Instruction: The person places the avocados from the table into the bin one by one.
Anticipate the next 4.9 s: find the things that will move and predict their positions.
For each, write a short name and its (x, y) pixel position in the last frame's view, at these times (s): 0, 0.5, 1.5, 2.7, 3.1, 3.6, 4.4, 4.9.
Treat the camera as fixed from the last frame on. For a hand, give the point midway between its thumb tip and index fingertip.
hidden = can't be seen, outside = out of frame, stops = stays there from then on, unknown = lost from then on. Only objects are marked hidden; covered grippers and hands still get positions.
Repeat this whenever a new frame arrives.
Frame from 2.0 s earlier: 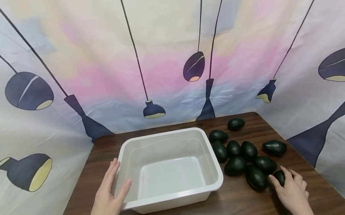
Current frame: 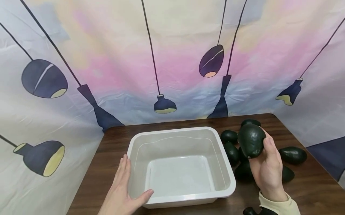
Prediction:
dark green avocado: (252, 140) (242, 141) (219, 158) (164, 170) stops
dark green avocado: (285, 174) (285, 174) (285, 174) hidden hidden (278, 169) (279, 170) (283, 162)
right hand: (258, 133) (247, 135) (216, 153) (254, 144) (265, 154) (269, 160) (272, 164) (277, 155)

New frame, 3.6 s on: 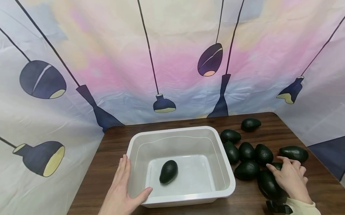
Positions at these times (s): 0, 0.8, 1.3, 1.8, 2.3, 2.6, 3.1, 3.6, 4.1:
dark green avocado: (279, 169) (280, 170) (283, 162) (283, 149) (284, 144) (282, 142) (281, 139) (269, 136) (259, 134)
right hand: (269, 159) (272, 163) (277, 155) (284, 143) (290, 140) (290, 138) (289, 135) (276, 131) (266, 128)

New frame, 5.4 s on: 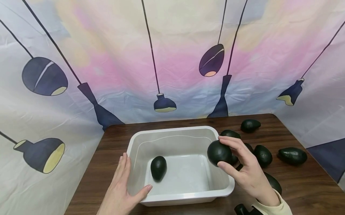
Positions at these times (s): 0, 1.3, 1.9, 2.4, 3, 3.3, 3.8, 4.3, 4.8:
dark green avocado: (219, 153) (214, 162) (175, 159) stops
right hand: (216, 152) (208, 159) (209, 158) (213, 157) (246, 150) (255, 159) (251, 165) (251, 169) (260, 178)

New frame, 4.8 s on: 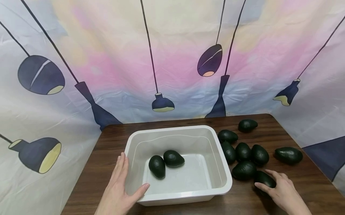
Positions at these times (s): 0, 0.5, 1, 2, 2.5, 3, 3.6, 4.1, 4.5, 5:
dark green avocado: (265, 182) (265, 183) (267, 179) (273, 154) (269, 145) (264, 138) (253, 135) (235, 139) (223, 143) (215, 148)
right hand: (257, 177) (259, 180) (263, 174) (274, 154) (273, 147) (268, 141) (257, 138) (238, 141) (223, 144) (214, 147)

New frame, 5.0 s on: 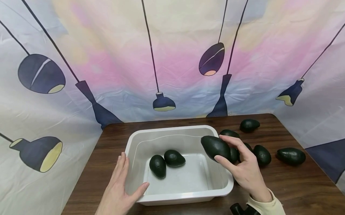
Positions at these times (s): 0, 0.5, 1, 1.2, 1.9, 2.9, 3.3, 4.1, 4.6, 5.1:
dark green avocado: (216, 149) (210, 161) (192, 158) stops
dark green avocado: (262, 155) (262, 155) (262, 155) (262, 155) (262, 155) (262, 155) (263, 155) (263, 156) (264, 157) (269, 152)
right hand: (215, 148) (211, 150) (218, 147) (220, 147) (239, 145) (261, 150) (258, 153) (261, 155) (262, 154) (267, 150)

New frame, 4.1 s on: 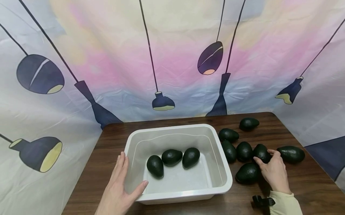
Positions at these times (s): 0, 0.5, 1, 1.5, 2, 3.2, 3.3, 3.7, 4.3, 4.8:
dark green avocado: (262, 154) (263, 155) (267, 151) (269, 141) (269, 132) (250, 124) (247, 125) (237, 127) (220, 137) (208, 151)
right hand: (260, 154) (261, 152) (267, 148) (269, 141) (272, 136) (256, 131) (253, 131) (243, 132) (222, 139) (207, 151)

